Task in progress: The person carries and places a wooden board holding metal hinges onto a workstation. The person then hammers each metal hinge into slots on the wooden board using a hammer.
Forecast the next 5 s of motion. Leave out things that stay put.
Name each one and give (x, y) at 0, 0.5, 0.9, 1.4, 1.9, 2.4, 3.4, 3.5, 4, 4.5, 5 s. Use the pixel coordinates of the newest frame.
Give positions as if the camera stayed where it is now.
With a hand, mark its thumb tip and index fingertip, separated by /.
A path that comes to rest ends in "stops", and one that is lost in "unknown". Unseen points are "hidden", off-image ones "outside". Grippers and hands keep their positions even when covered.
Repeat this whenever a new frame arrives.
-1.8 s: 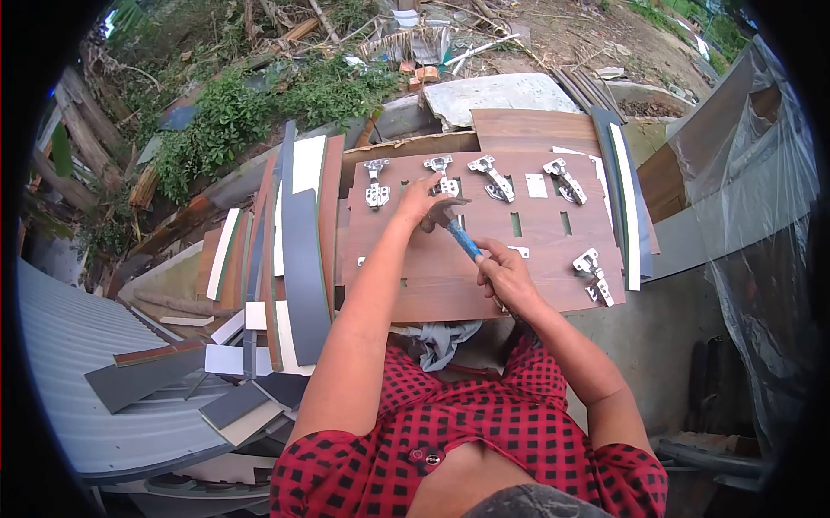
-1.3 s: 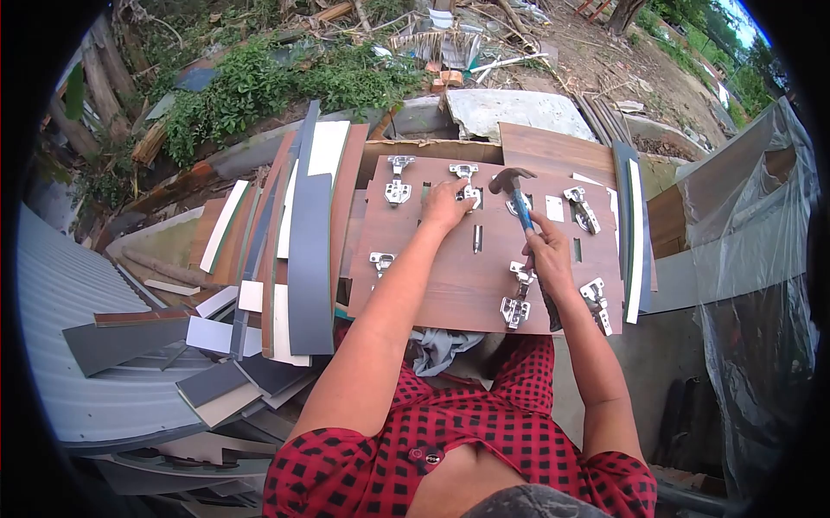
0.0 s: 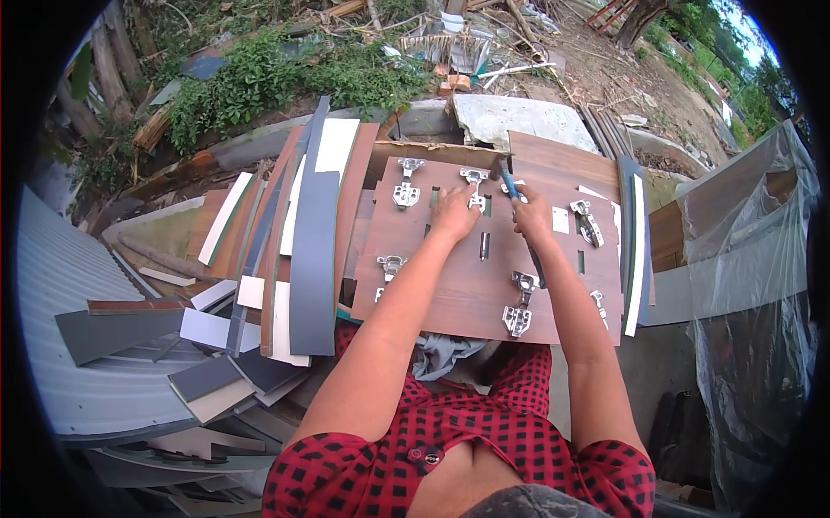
claw hammer with blue handle: (512, 192) (506, 179) (471, 182) (478, 190) (481, 202) (479, 229) (516, 238) (533, 239) (603, 340) (601, 364) (590, 348)
metal cabinet hinge: (521, 304) (521, 304) (521, 304) (521, 304) (521, 304) (521, 304) (521, 304) (521, 304) (521, 304) (523, 309) (494, 286)
left hand: (476, 208)/(472, 186) (476, 210)/(474, 189) (474, 210)/(471, 194) (473, 208)/(471, 199) (449, 212)/(442, 198) (389, 280)/(381, 265) (330, 345)/(325, 334) (327, 352)/(322, 339) (374, 373)/(370, 360) (516, 341)/(529, 315) (504, 308)/(508, 282)
right hand: (516, 197)/(515, 184) (507, 189)/(507, 173) (480, 192)/(474, 176) (488, 204)/(481, 185) (491, 218)/(484, 198) (488, 246)/(482, 224) (526, 253)/(521, 232) (537, 256)/(535, 234) (596, 354)/(598, 337) (593, 380)/(600, 362) (586, 366)/(594, 343)

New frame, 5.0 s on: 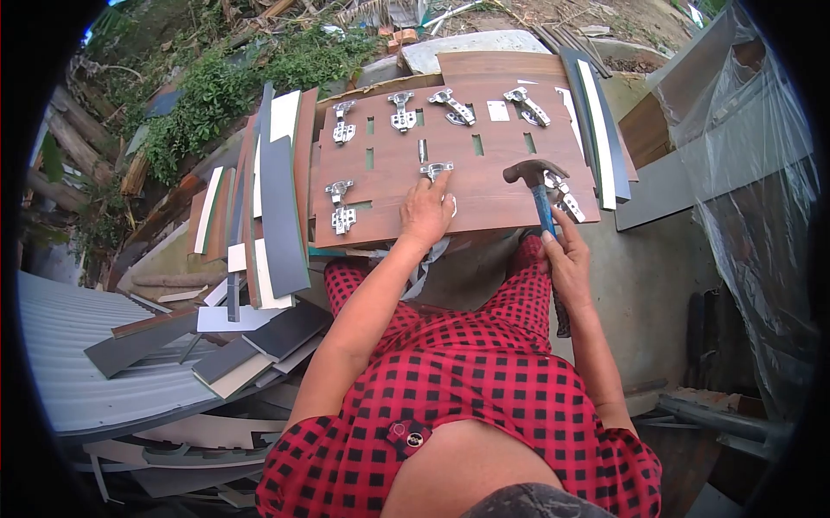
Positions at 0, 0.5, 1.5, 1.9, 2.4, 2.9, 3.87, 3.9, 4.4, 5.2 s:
claw hammer with blue handle: (545, 212) (480, 199) (494, 200) (494, 200) (535, 111) (510, 94) (472, 77) (474, 74) (494, 89) (514, 110)
metal cabinet hinge: (453, 107) (453, 107) (453, 99) (480, 100) stops
left hand: (449, 200)/(445, 174) (434, 190)/(423, 174) (472, 117)/(464, 111) (489, 119)/(482, 106) (487, 119)/(477, 97) (486, 120)/(476, 98) (484, 122)/(477, 104) (484, 121)/(477, 103) stops
right hand: (546, 233)/(550, 207) (491, 217)/(483, 190) (502, 220)/(502, 193) (503, 221)/(502, 195) (540, 131)/(537, 107) (517, 104)/(511, 91) (483, 92)/(476, 78) (484, 89)/(478, 75) (503, 96)/(496, 82) (520, 126)/(517, 111)

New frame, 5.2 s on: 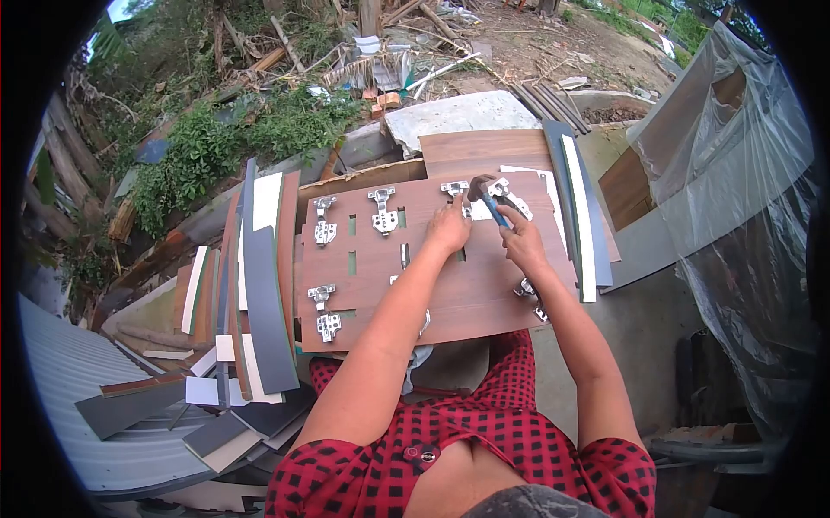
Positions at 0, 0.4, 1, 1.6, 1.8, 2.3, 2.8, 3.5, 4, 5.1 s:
claw hammer with blue handle: (495, 211) (501, 225) (503, 234) (499, 235) (481, 234) (462, 226) (449, 212) (441, 210) (527, 184) (539, 177)
left hand: (469, 220)/(458, 195) (469, 221)/(458, 196) (458, 214)/(457, 193) (454, 212)/(458, 195) (431, 208)/(423, 192) (385, 267)/(385, 240) (280, 370)/(277, 353) (288, 375)/(284, 360) (298, 379)/(293, 364) (307, 375)/(303, 360)
right hand: (501, 229)/(498, 211) (507, 241)/(503, 221) (510, 252)/(507, 233) (507, 255)/(502, 233) (494, 254)/(487, 233) (472, 242)/(467, 223) (460, 223)/(455, 205) (453, 221)/(447, 203) (527, 204)/(531, 203) (537, 190)/(545, 192)

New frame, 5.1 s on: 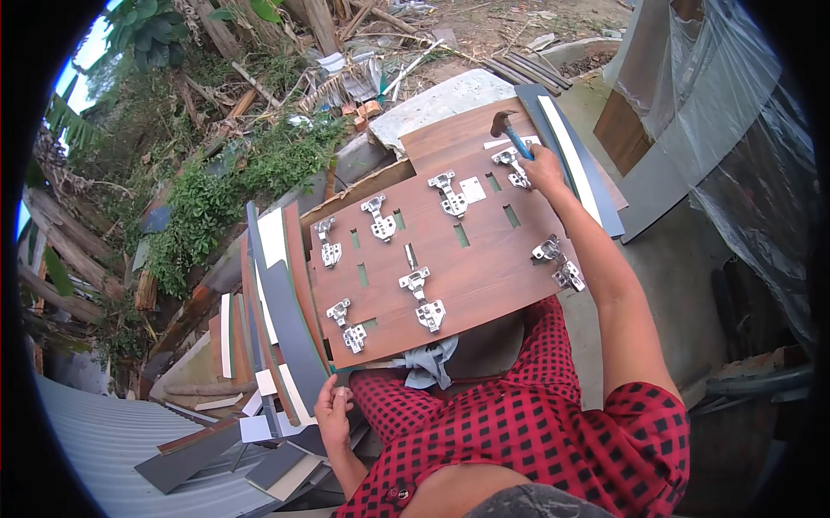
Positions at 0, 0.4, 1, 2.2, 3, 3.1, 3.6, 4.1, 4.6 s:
claw hammer with blue handle: (519, 145) (510, 150) (535, 153) (558, 226) (526, 184) stops
left hand: (341, 389)/(335, 376) (342, 388)/(335, 375) (352, 384)/(344, 371) (356, 387)/(349, 374) (351, 393)/(343, 380) (352, 393)/(344, 379) (358, 389)/(350, 375) (358, 390)/(350, 377) (357, 382)/(349, 368)
right hand: (520, 158)/(529, 158) (516, 163)/(521, 161) (542, 165)/(546, 161) (559, 250)/(575, 242) (533, 198)/(534, 191) (536, 197)/(536, 191) (534, 195)/(534, 189) (530, 190)/(530, 184) (533, 197)/(534, 189)

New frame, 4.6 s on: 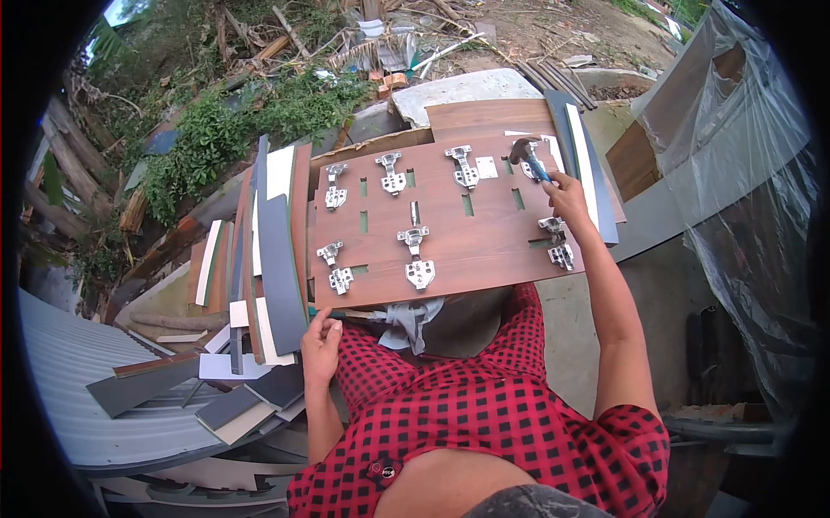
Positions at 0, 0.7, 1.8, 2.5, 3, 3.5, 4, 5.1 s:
claw hammer with blue handle: (538, 170) (556, 188) (573, 176) (568, 164) (564, 156) (568, 161) (562, 169) (554, 154)
left hand: (336, 324)/(331, 310) (468, 243)/(465, 213) (539, 180)/(540, 160) (542, 181)/(542, 161) (541, 183)/(542, 163) (540, 183)/(541, 162) (541, 182)/(542, 164) (540, 183)/(535, 159)
right hand: (544, 185)/(546, 179) (563, 202)/(563, 195) (577, 188)/(575, 183) (572, 177)/(572, 174) (568, 168)/(567, 168) (568, 175)/(568, 172) (567, 181)/(567, 177) (561, 165)/(559, 158)

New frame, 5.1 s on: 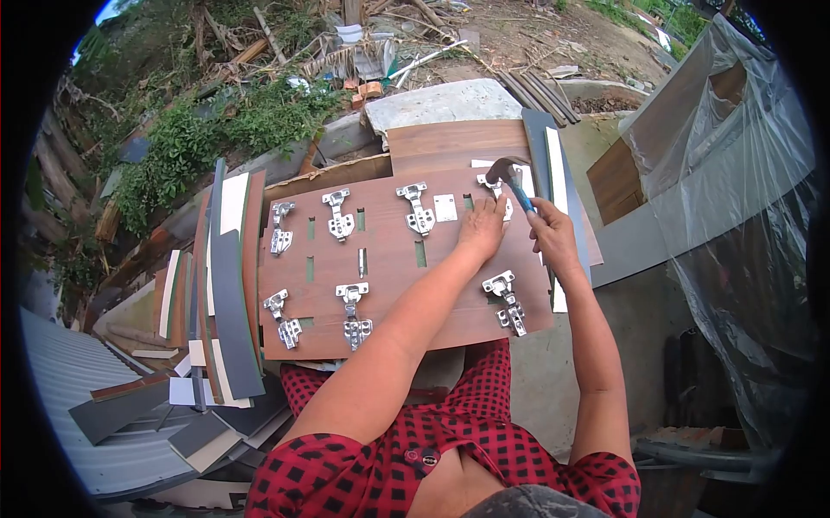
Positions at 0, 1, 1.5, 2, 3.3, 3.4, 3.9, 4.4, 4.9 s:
claw hammer with blue handle: (523, 198) (498, 197) (535, 227) (469, 298) (458, 308) stops
left hand: (505, 226)/(502, 198) (501, 224)/(497, 202) (442, 230)/(439, 199) (350, 415)/(356, 389) (321, 426)/(302, 395) (318, 426)/(299, 395) (312, 416)/(300, 385) (341, 363)/(323, 333) (359, 321)/(346, 302)
right hand: (530, 213)/(528, 202) (505, 212)/(505, 201) (533, 246)/(536, 220) (462, 307)/(470, 286) (447, 322)/(459, 294) (447, 323)/(459, 295) (446, 322)/(459, 293) (445, 323)/(454, 303) (445, 323)/(453, 304)

